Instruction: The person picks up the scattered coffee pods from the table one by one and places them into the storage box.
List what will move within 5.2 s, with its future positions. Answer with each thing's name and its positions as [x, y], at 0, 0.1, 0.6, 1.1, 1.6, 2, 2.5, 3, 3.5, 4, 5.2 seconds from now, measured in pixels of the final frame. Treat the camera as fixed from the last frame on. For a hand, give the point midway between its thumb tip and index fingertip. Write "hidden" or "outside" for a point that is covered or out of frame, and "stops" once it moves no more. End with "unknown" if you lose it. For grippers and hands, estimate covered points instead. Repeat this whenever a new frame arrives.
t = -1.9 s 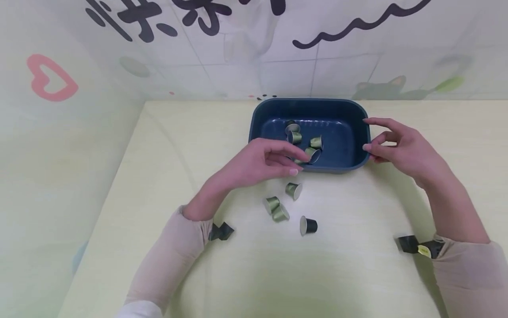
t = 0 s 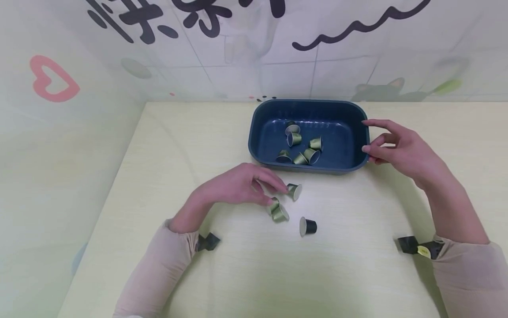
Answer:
green coffee pod: [273, 206] [273, 206] [273, 206] [272, 204] [272, 206] [272, 205] [273, 204] [275, 200] [277, 195] [280, 186] [281, 155]
left hand: [272, 200] [272, 200] [268, 204] [267, 205] [268, 207] [267, 205] [269, 203] [272, 199] [273, 195] [276, 186] [275, 154]

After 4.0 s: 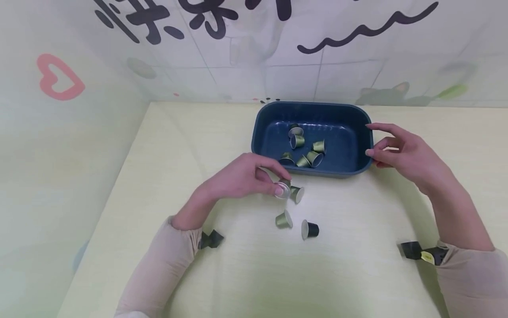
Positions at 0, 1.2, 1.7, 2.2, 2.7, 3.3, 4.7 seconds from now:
green coffee pod: [283, 188] [284, 157] [290, 151] [293, 147] [298, 151] [300, 148] [303, 150]
left hand: [278, 188] [278, 156] [283, 149] [286, 144] [291, 148] [294, 147] [297, 147]

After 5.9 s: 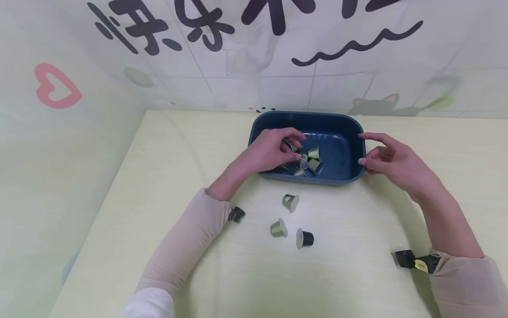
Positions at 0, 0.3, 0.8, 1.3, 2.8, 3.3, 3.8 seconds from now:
left hand: [295, 149] [296, 152] [295, 158] [295, 164] [284, 194] [285, 200] [287, 204]

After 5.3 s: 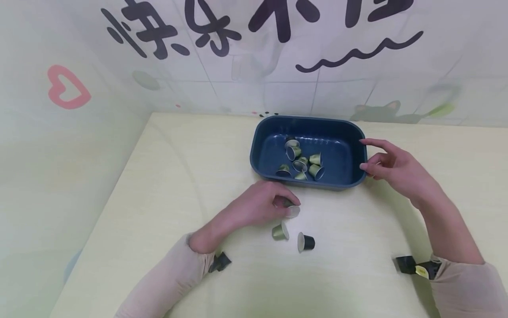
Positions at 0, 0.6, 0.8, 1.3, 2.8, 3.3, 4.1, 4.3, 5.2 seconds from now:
green coffee pod: [291, 208] [297, 216] [299, 218] [302, 218] [304, 194] [300, 184] [298, 167] [297, 164] [297, 160]
left hand: [287, 210] [292, 216] [294, 218] [296, 218] [297, 198] [294, 187] [290, 167] [290, 164] [290, 158]

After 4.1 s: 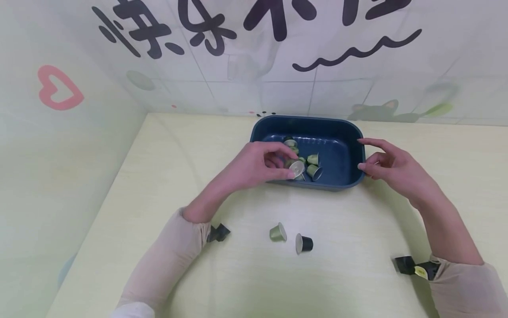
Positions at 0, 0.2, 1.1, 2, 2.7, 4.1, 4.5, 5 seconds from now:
left hand: [288, 168] [287, 165] [288, 158] [289, 160] [293, 160] [299, 158] stops

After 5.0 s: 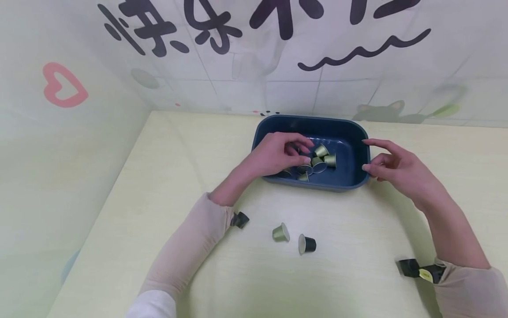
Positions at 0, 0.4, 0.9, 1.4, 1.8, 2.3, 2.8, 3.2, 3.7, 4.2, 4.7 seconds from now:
left hand: [303, 155] [302, 160] [304, 168] [302, 178] [300, 188] [296, 205] [290, 219] [286, 226] [280, 231] [276, 238] [273, 242]

